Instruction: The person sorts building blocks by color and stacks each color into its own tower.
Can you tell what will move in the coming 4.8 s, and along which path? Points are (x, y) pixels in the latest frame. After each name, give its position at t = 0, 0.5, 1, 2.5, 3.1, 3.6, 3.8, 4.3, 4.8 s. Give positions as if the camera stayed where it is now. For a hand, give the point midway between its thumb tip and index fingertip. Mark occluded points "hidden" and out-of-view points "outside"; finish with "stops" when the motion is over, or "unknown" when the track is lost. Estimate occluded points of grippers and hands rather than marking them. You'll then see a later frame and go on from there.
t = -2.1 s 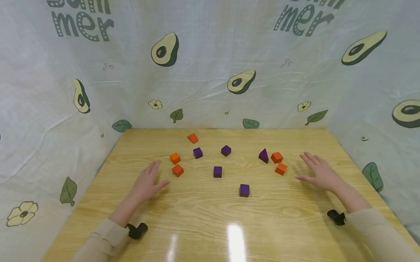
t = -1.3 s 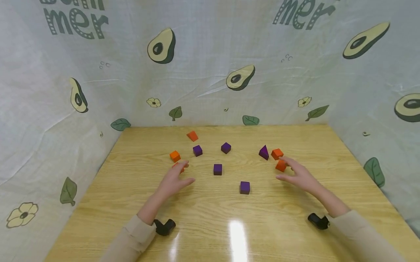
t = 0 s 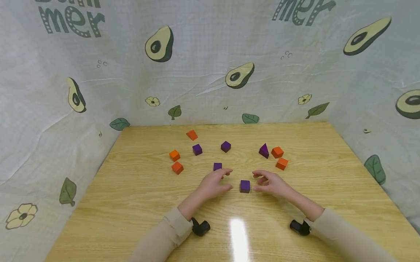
purple cube: (245, 186) (245, 186) (245, 186) (243, 174) (242, 170) stops
left hand: (234, 180) (243, 183) (246, 186) (244, 174) (244, 170) (243, 170) (243, 170) (231, 160) (219, 166)
right hand: (255, 182) (252, 185) (249, 188) (247, 175) (246, 171) stops

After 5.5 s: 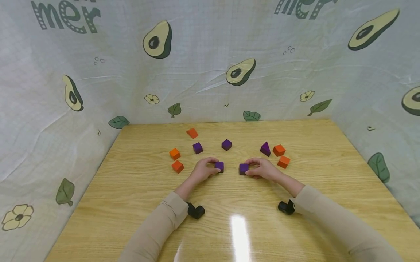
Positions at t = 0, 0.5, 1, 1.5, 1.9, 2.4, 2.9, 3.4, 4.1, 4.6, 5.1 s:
purple cube: (219, 167) (227, 168) (230, 168) stops
left hand: (221, 167) (229, 168) (233, 169) stops
right hand: (247, 169) (248, 170) (246, 169) (243, 169) (243, 169) (243, 169) (243, 169) (243, 169) (243, 169) (243, 167) (241, 152)

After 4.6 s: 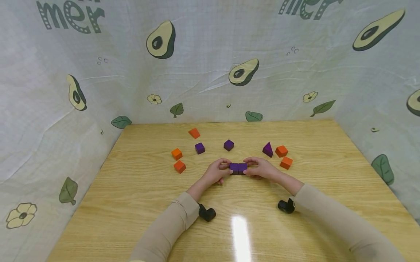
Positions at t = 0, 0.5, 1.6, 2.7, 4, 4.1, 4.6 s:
purple cube: (229, 145) (229, 145) (228, 145) (232, 147) (244, 163) stops
right hand: (246, 167) (244, 153) (231, 143) (235, 146) (248, 164) stops

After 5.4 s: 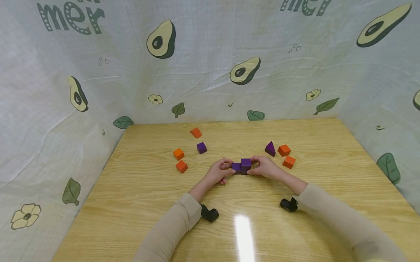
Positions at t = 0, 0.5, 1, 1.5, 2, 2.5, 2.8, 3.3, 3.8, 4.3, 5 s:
purple cube: (201, 148) (201, 148) (201, 148) (201, 148) (201, 148) (201, 148) (201, 148) (201, 148) (201, 148) (202, 148) (216, 149)
left hand: (236, 168) (236, 168) (236, 168) (236, 168) (236, 168) (236, 168) (226, 156) (201, 145) (201, 146) (202, 147) (217, 148)

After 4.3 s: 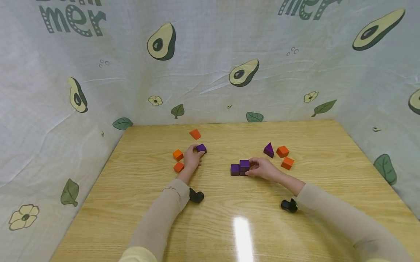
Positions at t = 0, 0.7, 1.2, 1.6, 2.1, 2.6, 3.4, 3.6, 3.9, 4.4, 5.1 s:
purple cube: (201, 149) (215, 150) (225, 156) (231, 160) (234, 163) stops
left hand: (202, 148) (216, 149) (225, 156) (232, 160) (236, 163) (237, 164) (235, 169) stops

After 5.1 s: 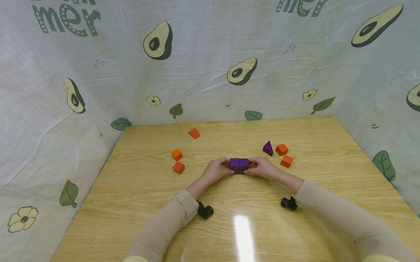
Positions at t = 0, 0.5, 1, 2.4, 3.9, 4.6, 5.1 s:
purple triangular block: (268, 148) (268, 148) (267, 148) (257, 152) (245, 156) (238, 160) (238, 160)
right hand: (247, 171) (250, 167) (268, 148) (258, 153) (248, 158) (242, 161) (241, 161)

